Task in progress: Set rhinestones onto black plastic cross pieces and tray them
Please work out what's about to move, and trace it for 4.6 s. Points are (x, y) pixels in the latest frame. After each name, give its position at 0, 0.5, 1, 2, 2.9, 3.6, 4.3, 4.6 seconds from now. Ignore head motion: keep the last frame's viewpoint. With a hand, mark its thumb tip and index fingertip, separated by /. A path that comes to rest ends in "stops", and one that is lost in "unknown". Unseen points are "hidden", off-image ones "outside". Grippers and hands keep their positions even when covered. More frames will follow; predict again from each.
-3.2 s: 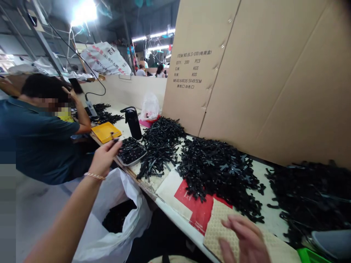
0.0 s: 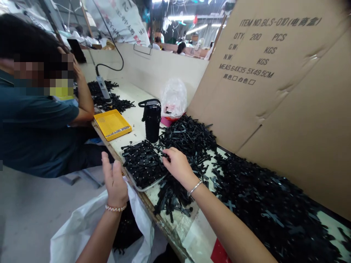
left hand: (117, 162)/(104, 152) (126, 158)/(120, 151) (127, 158)/(120, 151) (124, 156)/(117, 151) (127, 156)/(121, 150) (122, 154)/(113, 148) (120, 149)/(116, 145) (119, 149)/(116, 145)
right hand: (164, 157)/(162, 153) (163, 160)/(158, 155) (166, 159)/(159, 155) (161, 145)/(156, 143) (151, 146)/(150, 142) (149, 147)/(150, 140) (158, 144)/(154, 140) (157, 151)/(153, 141)

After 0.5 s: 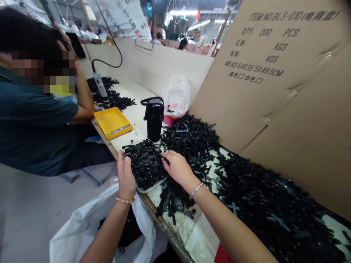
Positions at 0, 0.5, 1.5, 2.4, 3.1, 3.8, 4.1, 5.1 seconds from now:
left hand: (127, 158)/(121, 150) (128, 158)/(121, 151) (125, 156)/(118, 150) (129, 156)/(122, 149) (123, 154)/(114, 148) (121, 149)/(117, 144) (121, 149)/(117, 144) (136, 155)/(132, 143)
right hand: (165, 160)/(160, 155) (169, 159)/(161, 155) (163, 145)/(158, 142) (154, 146)/(152, 141) (151, 147)/(152, 139) (160, 144)/(156, 139) (159, 151)/(155, 141) (172, 140)/(172, 132)

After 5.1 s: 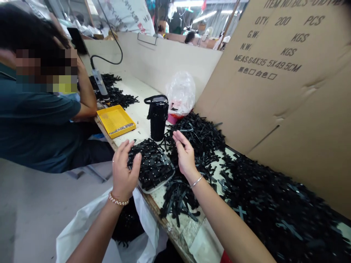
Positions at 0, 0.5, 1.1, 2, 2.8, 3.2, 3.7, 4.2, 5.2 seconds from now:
left hand: (139, 155)/(135, 143) (129, 156)/(123, 147) (129, 156)/(123, 148) (129, 155)/(123, 148) (129, 155)/(124, 149) (129, 155)/(123, 148) (129, 155)/(123, 148) (129, 155)/(124, 148) (125, 155)/(120, 149)
right hand: (176, 140)/(176, 131) (164, 152)/(161, 141) (162, 157)/(159, 147) (163, 141)/(160, 139) (159, 148)/(156, 145) (159, 147)/(157, 144) (160, 149)/(158, 145) (160, 145)/(158, 142) (163, 145)/(160, 139)

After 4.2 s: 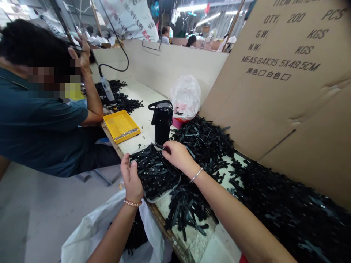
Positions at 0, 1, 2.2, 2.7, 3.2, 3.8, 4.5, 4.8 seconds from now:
left hand: (134, 162)/(128, 155) (129, 162)/(125, 156) (152, 155)/(145, 144) unknown

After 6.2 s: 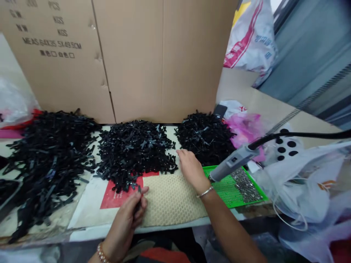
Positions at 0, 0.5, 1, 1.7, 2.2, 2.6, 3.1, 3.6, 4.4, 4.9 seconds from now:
flat black plastic strip: (138, 197) (144, 195) (131, 196) (148, 187) (150, 187) (148, 189) (124, 186) (107, 195) (135, 199) (142, 198)
black plastic arm with hooked end: hidden (178, 149) (170, 160) (149, 191) (151, 191) (147, 192) (129, 192) (111, 202) (135, 213) (143, 214)
black plastic cross piece: hidden hidden hidden hidden hidden hidden hidden (136, 173) (144, 195) (149, 195)
left hand: (143, 193)/(146, 191) (144, 199)/(151, 195) (128, 205)/(138, 195) (147, 190)/(147, 194) (148, 190)/(146, 196) (145, 192)/(144, 197) (123, 184)/(127, 188) (107, 191)/(112, 196) (131, 196)/(135, 204) (139, 197)/(144, 201)
right hand: (181, 160)/(176, 153) (184, 150)/(177, 148) unknown

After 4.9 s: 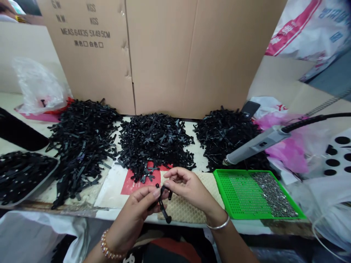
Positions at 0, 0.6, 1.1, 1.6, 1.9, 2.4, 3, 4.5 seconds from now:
flat black plastic strip: (162, 193) (160, 191) (164, 199) (154, 187) (157, 194) (160, 200) (160, 197) (151, 189)
black plastic arm with hooked end: (163, 209) (161, 205) (167, 211) (156, 194) (157, 209) (160, 214) (160, 212) (154, 202)
black plastic cross piece: (168, 191) (168, 193) (169, 198) (159, 181) (161, 182) (162, 185) (162, 183) (153, 177)
left hand: (160, 191)/(163, 196) (158, 190)/(162, 194) (164, 196)/(167, 199) (151, 188)/(155, 188) (154, 193)/(157, 200) (159, 197)/(162, 205) (162, 194)/(163, 201) (154, 183)/(151, 180)
right hand: (165, 184)/(163, 178) (160, 182)/(159, 174) (159, 171)/(158, 167) (160, 186)/(160, 181) (163, 183)/(163, 181) (164, 184)/(163, 182) (163, 183)/(163, 179) (159, 179)/(163, 173)

